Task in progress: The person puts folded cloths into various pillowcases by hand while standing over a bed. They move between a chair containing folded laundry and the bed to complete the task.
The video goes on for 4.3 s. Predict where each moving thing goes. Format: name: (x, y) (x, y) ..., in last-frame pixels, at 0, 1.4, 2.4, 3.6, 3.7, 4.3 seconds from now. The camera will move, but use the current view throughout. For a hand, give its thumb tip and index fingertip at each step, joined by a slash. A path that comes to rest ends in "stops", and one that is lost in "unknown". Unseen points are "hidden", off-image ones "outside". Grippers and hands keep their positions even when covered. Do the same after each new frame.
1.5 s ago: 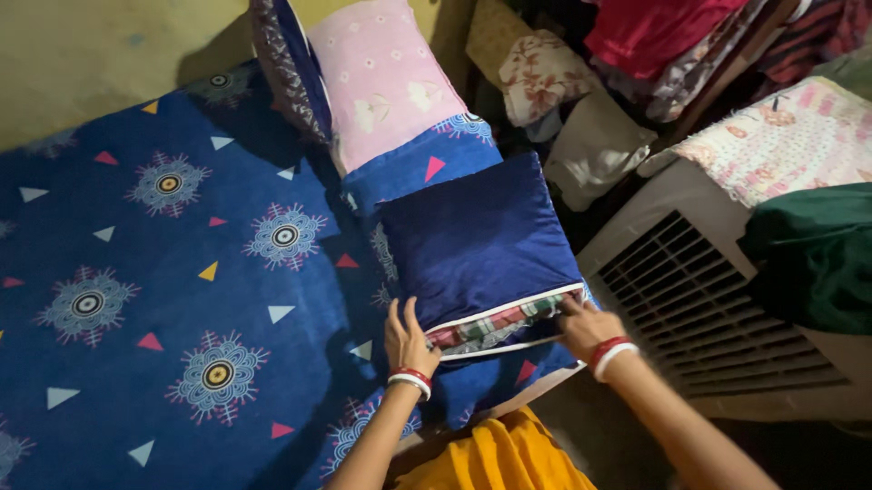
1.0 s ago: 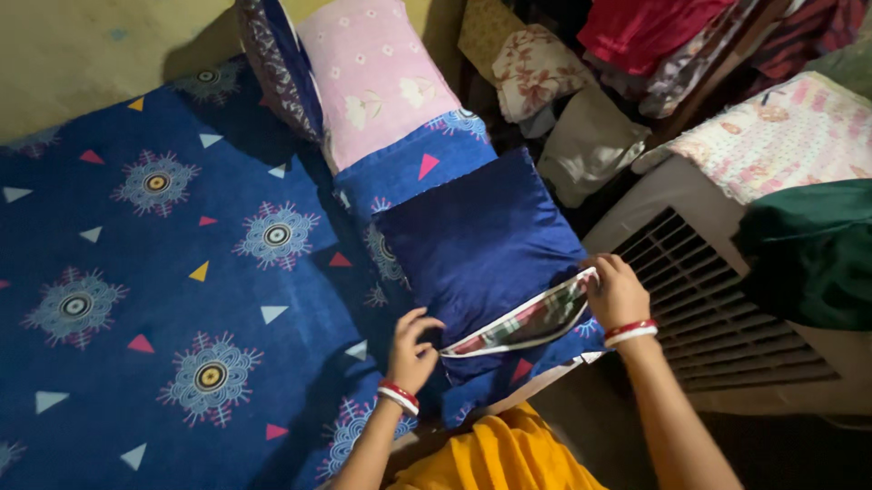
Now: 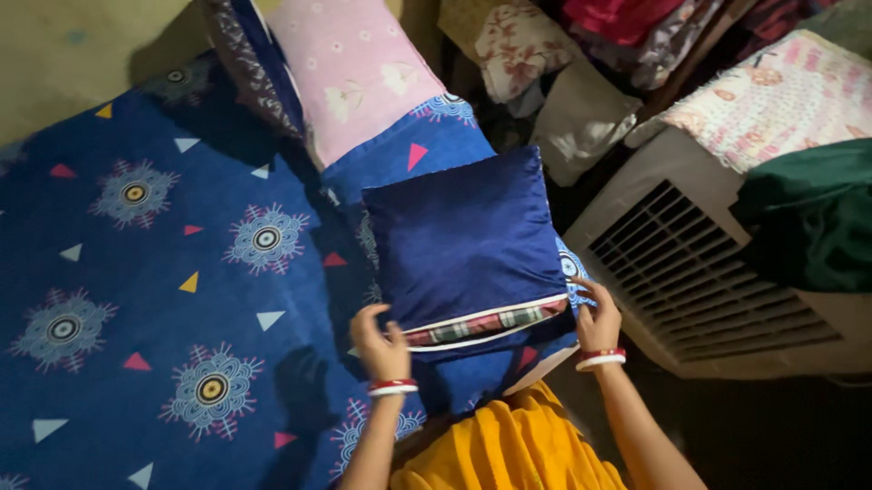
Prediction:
navy and purple patterned stuffed cushion: (466, 252) (463, 259) (461, 264) (494, 239) (478, 254) (480, 286)
left hand: (397, 322)/(394, 312) (556, 308)/(556, 305) (403, 334)/(398, 335) (374, 294)/(347, 275) (382, 297)/(365, 279) (359, 255)/(365, 266)
right hand: (580, 303)/(574, 282) (574, 309)/(570, 302) (559, 307)/(560, 301) (573, 238)/(572, 224) (561, 223)/(563, 214) (606, 271)/(604, 270)

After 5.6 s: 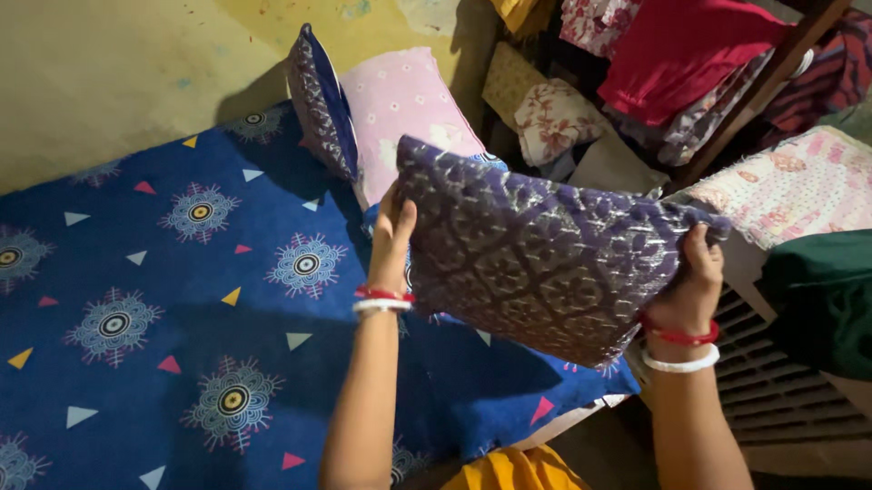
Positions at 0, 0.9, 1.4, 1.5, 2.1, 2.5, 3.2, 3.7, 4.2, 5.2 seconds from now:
navy and purple patterned stuffed cushion: (538, 252) (529, 309) (514, 299) (515, 302) (505, 301) (508, 313) (362, 205) (382, 217) (383, 222) (366, 218)
left hand: (413, 205)/(408, 186) (418, 219)/(410, 208) (499, 308)/(483, 273) (509, 321)/(488, 280) (487, 310)/(444, 280) (423, 354)/(411, 340) (320, 315)/(297, 295) (314, 315)/(300, 296) (317, 320)/(307, 300) (380, 372)/(389, 368)
right hand: (701, 226)/(684, 219) (638, 194)/(641, 200) (502, 291)/(510, 254) (504, 303)/(514, 264) (541, 268)/(582, 249) (542, 299)/(541, 300) (358, 228)/(370, 213) (372, 227)/(387, 221) (372, 246)/(386, 237) (433, 382)/(465, 356)

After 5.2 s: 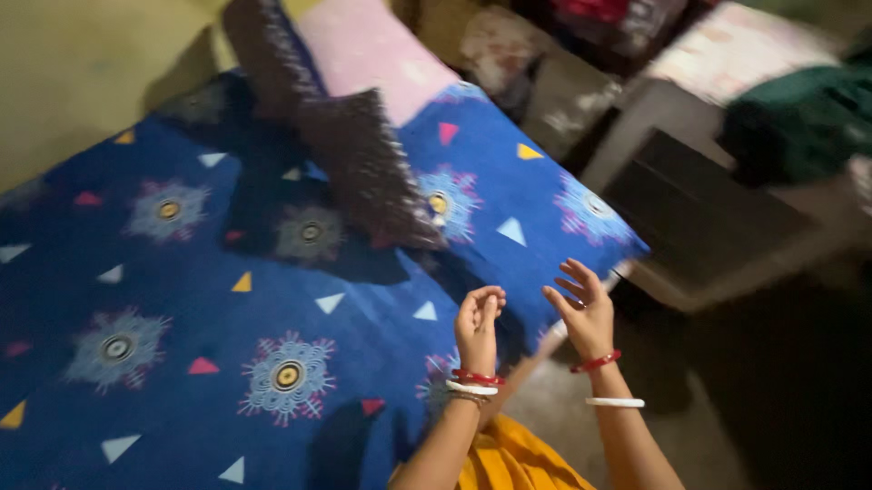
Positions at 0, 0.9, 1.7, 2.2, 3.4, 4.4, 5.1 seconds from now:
navy pillowcase with white zipper: hidden outside outside outside outside (262, 447) (270, 455)
left hand: (493, 297)/(499, 293) outside outside outside outside outside outside
right hand: (547, 292)/(568, 262) outside outside outside outside (373, 464)/(367, 446) (346, 452)/(358, 436)

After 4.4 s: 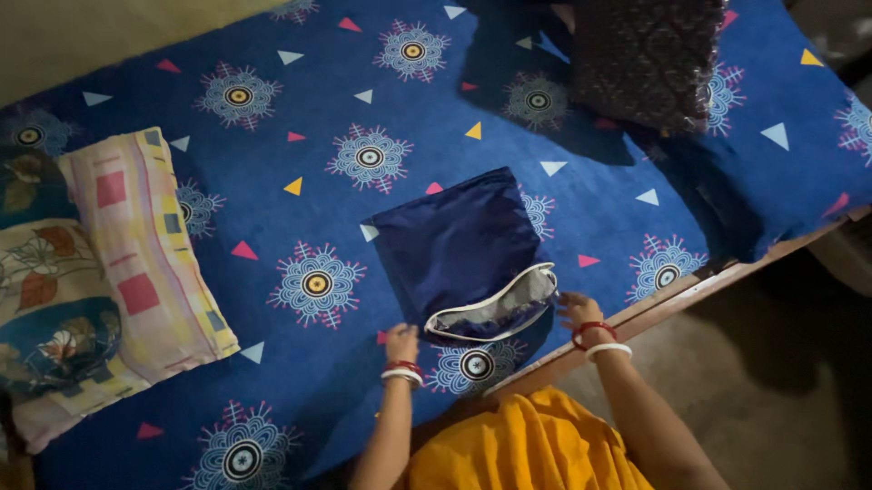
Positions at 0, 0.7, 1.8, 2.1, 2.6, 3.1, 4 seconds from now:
navy pillowcase with white zipper: (461, 256) (464, 266) (489, 272) (505, 279) (569, 182) (557, 223) (557, 223)
left hand: (417, 318)/(406, 316) (421, 324)/(410, 327) (411, 335)/(389, 301) (387, 257)/(386, 242) (472, 241)/(475, 225) (527, 327)/(524, 308) outside
right hand: (564, 301)/(555, 287) (540, 283)/(548, 276) (613, 269)/(606, 267) (645, 205)/(633, 197) (706, 202)/(698, 190) (654, 333)/(657, 317) outside

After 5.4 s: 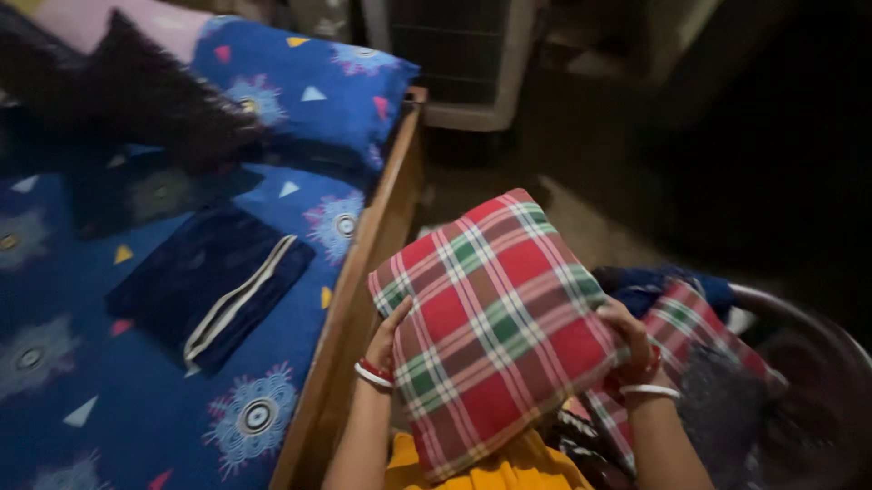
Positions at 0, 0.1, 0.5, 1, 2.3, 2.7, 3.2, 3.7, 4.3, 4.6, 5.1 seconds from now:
navy pillowcase with white zipper: (211, 286) (211, 286) (211, 286) (211, 286) (211, 286) (211, 286) (211, 286) (211, 286) (211, 286) (185, 276) (170, 268)
folded red and green plaid cloth: (493, 331) (463, 320) (340, 290) (263, 327) (263, 330) (272, 306) (240, 340) (249, 343) (323, 342) (330, 344) (308, 347)
left hand: (405, 302)/(422, 298) (374, 304)/(398, 297) (257, 346)/(267, 329) (238, 402)/(233, 399) (203, 370)/(169, 403) (229, 385)/(233, 386) (231, 378)/(169, 377) (231, 371)/(166, 388) (250, 416)/(258, 388) (237, 332)/(227, 318) (221, 310)/(217, 313)
right hand: (608, 324)/(608, 298) (580, 317)/(589, 279) (421, 243)/(432, 242) (306, 231)/(313, 220) (295, 270)/(316, 254) (284, 223)/(314, 220) (250, 275)/(239, 265) (262, 295)/(274, 257) (346, 299)/(335, 284) (345, 297)/(337, 286) (297, 289)/(294, 281)

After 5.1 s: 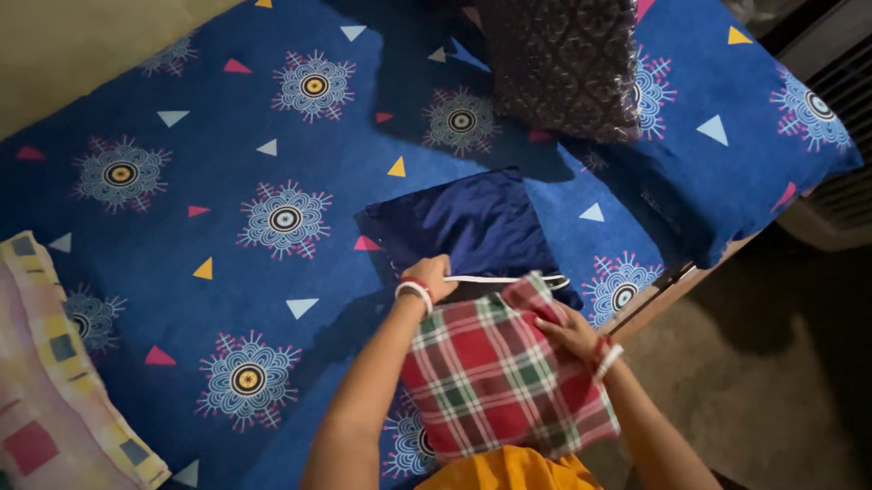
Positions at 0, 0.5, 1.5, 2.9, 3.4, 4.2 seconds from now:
navy pillowcase with white zipper: (461, 231) (452, 225) (444, 243) (474, 248) (472, 269) (455, 278)
folded red and green plaid cloth: (501, 374) (500, 358) (531, 332) (522, 367) (514, 360) (532, 336)
left hand: (452, 276)/(444, 273) (450, 262)/(446, 255) (412, 280)/(404, 271) (558, 255)/(557, 245) (540, 275)/(539, 271) (427, 317)/(406, 310)
right hand: (539, 323)/(535, 305) (530, 288)/(532, 290) (469, 346)/(443, 318) (542, 313)/(559, 282) (547, 300)/(558, 275) (485, 380)/(484, 333)

